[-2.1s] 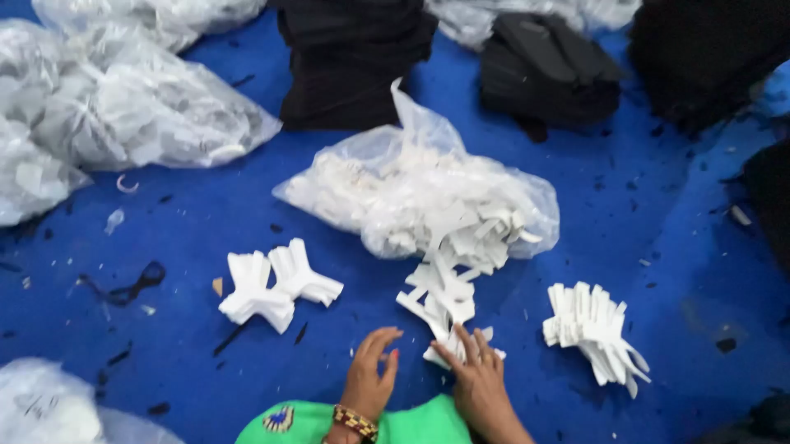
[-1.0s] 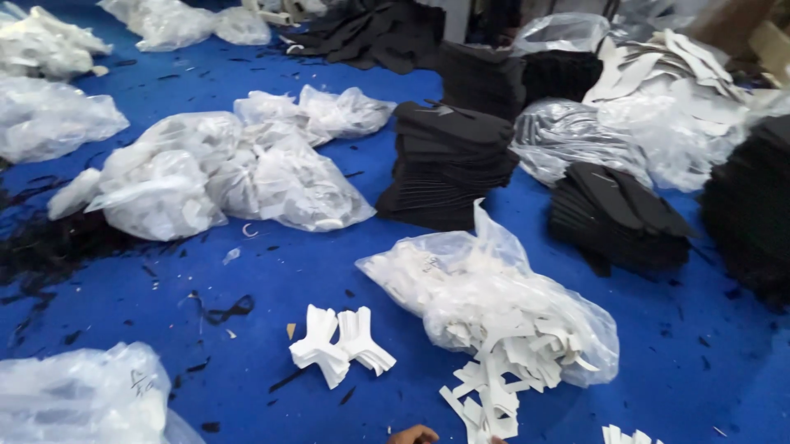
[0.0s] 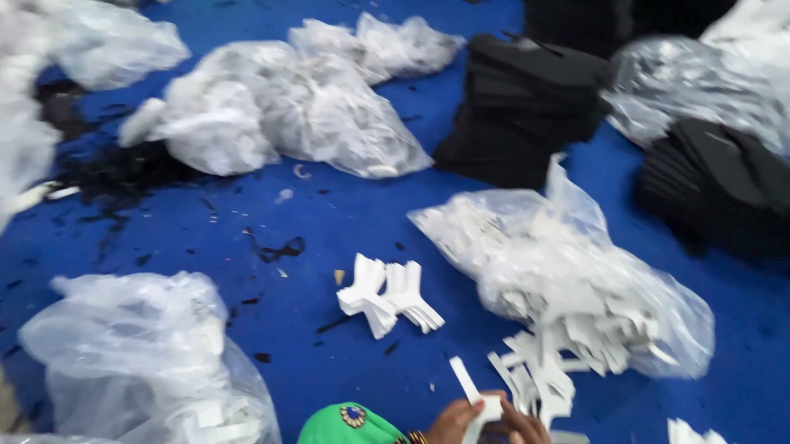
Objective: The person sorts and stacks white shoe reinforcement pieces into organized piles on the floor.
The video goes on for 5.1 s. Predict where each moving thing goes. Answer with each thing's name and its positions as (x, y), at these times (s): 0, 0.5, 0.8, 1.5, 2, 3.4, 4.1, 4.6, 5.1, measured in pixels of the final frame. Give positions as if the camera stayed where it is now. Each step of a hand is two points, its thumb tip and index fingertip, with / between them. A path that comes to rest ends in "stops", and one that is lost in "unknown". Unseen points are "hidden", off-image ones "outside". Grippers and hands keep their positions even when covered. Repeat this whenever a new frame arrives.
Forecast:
bunch of white Y-shaped pieces: (481, 409) (494, 409) (532, 392) (501, 387) (489, 379) (506, 396) (517, 418) (514, 404) (521, 412)
white Y-shaped piece: hidden outside outside outside (577, 441) (507, 404) hidden hidden hidden
left hand: (487, 403)/(508, 397) (487, 383)/(520, 393) (468, 365)/(513, 374) (499, 375)/(521, 381) (498, 390)/(503, 370) (490, 400)/(528, 382) (508, 420)/(528, 402) (516, 403)/(532, 406) (511, 390)/(531, 403)

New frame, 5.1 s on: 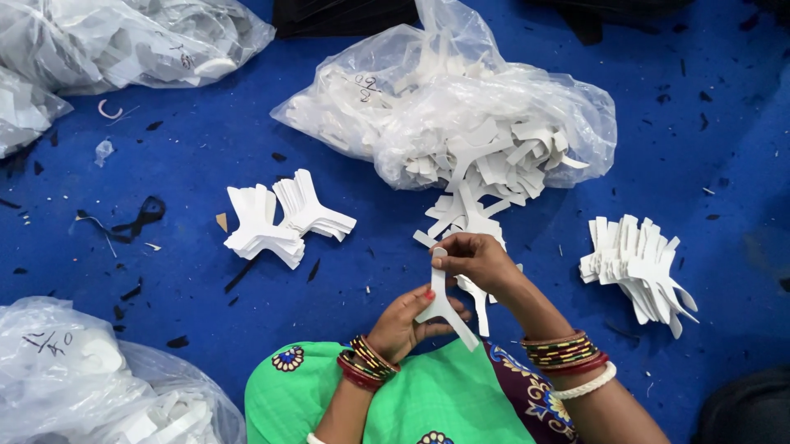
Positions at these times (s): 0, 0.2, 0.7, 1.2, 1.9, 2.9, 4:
bunch of white Y-shaped pieces: (441, 303) (430, 296) (409, 287) (412, 288) (412, 290) (415, 295) (409, 289)
white Y-shaped piece: (479, 296) (479, 296) (479, 288) (508, 297) (518, 290) (410, 298) hidden
white Y-shaped piece: hidden hidden (490, 270) (490, 270) (490, 270) (490, 270) (509, 294)
left hand: (425, 288)/(449, 290) (421, 285)/(439, 275) (399, 277)/(412, 265) (402, 278)/(417, 266) (402, 280)/(417, 268) (402, 285)/(421, 278) (401, 285)/(412, 266)
right hand: (434, 262)/(433, 255) (454, 250)/(452, 244) (478, 281)/(477, 270) (515, 301)/(521, 298) (525, 307)/(535, 320) (427, 292)/(425, 277) (508, 290)/(514, 285)

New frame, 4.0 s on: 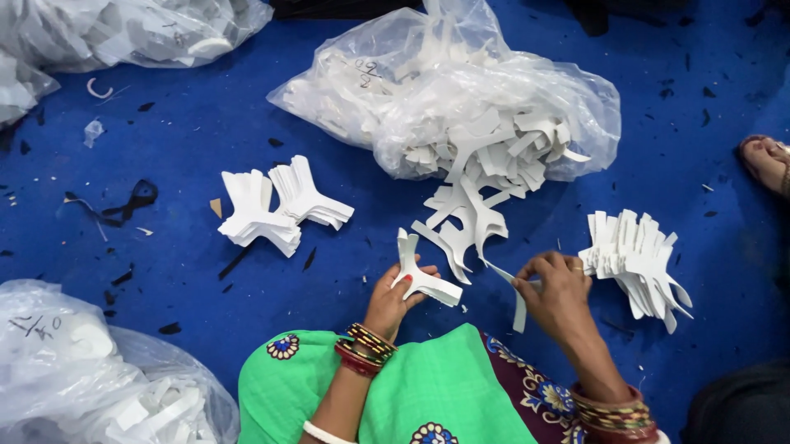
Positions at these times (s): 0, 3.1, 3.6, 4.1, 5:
bunch of white Y-shaped pieces: (416, 279) (22, 438) (236, 368) (358, 291) (364, 286)
white Y-shaped piece: (520, 287) hidden hidden hidden (528, 308)
left hand: (408, 275)/(420, 256) outside (210, 384)/(225, 349) (368, 297)/(372, 283) (357, 286)/(366, 265)

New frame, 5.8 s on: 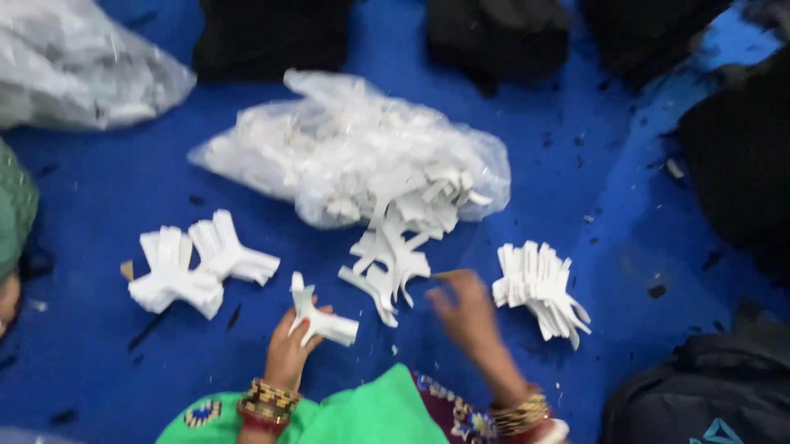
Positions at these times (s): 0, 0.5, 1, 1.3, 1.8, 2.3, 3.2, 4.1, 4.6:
bunch of white Y-shaped pieces: (312, 318) (325, 315) (319, 313) (317, 317) (319, 318) (323, 320) (336, 328) (348, 321) (342, 320)
white Y-shaped piece: hidden (451, 289) (449, 305) (446, 306) (452, 306) (460, 304) (422, 288) (349, 321) hidden
left hand: (306, 318)/(314, 299) (322, 308)/(326, 293) (312, 315)/(320, 296) (310, 316)/(319, 298) (311, 317)/(321, 298) (314, 319)/(323, 300) (325, 324)/(335, 306) (341, 324)/(355, 305) (333, 325)/(345, 304)
right hand: (434, 294)/(440, 276) (410, 324)/(409, 293) (458, 302)/(457, 291) (448, 312)/(449, 301) (447, 312)/(461, 301) (473, 304)/(469, 297) (446, 296)/(438, 282) (362, 325)/(359, 312) (401, 306)/(402, 299)

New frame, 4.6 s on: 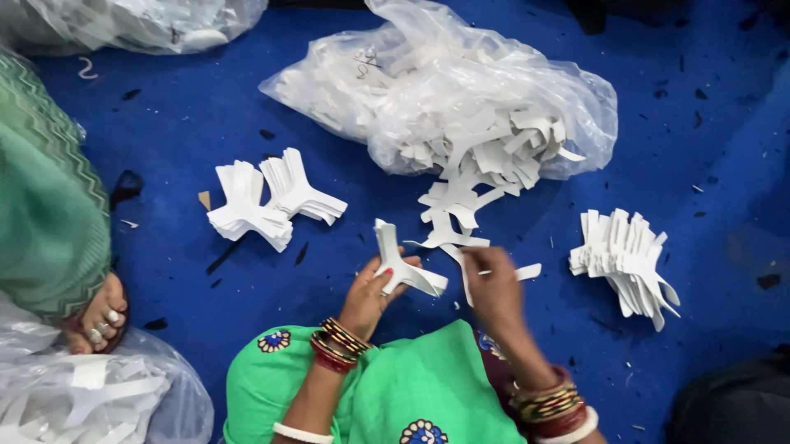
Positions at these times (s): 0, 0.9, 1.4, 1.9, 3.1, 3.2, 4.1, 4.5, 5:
bunch of white Y-shaped pieces: (399, 268) (395, 266) (405, 262) (397, 264) (405, 270) (401, 269) (385, 267) (395, 275) (415, 272)
white Y-shaped piece: (484, 274) (490, 269) (664, 269) (668, 257) hidden hidden hidden hidden hidden
white Y-shaped piece: hidden hidden (492, 269) (492, 269) (492, 269) (492, 269) (502, 269) (468, 272) (445, 287)
left hand: (389, 271)/(402, 252) (387, 268)/(399, 248) (396, 261)/(408, 244) (389, 263)/(400, 247) (393, 266)/(411, 259) (399, 272)/(408, 259) (379, 262)/(387, 249) (389, 270)/(400, 260) (407, 272)/(416, 254)
right hand: (462, 260)/(463, 253) (492, 289)/(497, 267) (646, 277)/(652, 248) (679, 263)/(680, 243) (414, 297)/(407, 272) (411, 295)/(406, 274) (494, 274)/(495, 263) (472, 279)/(469, 260) (453, 288)/(455, 270)

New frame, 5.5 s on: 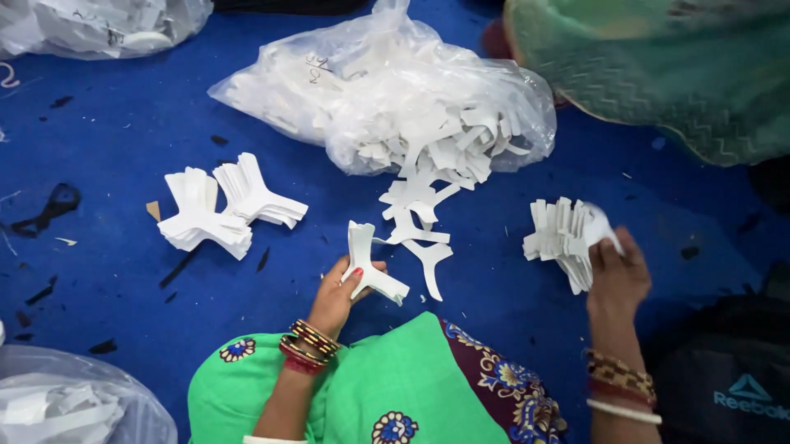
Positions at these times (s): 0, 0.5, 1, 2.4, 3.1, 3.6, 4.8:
white Y-shaped piece: (599, 229) (594, 251) (594, 251) (594, 251) (594, 251) (594, 251) hidden
white Y-shaped piece: (430, 257) (430, 257) (440, 262) (376, 252) hidden hidden hidden
white Y-shaped piece: (406, 231) (406, 231) (406, 231) (406, 231) (412, 235) (423, 240) (613, 243)
right hand: (600, 243)/(614, 229) (527, 260)/(538, 247) (450, 265)/(456, 253) (390, 256)/(394, 244) (413, 247)/(408, 225) (408, 247)/(411, 236) (596, 230)/(601, 222)

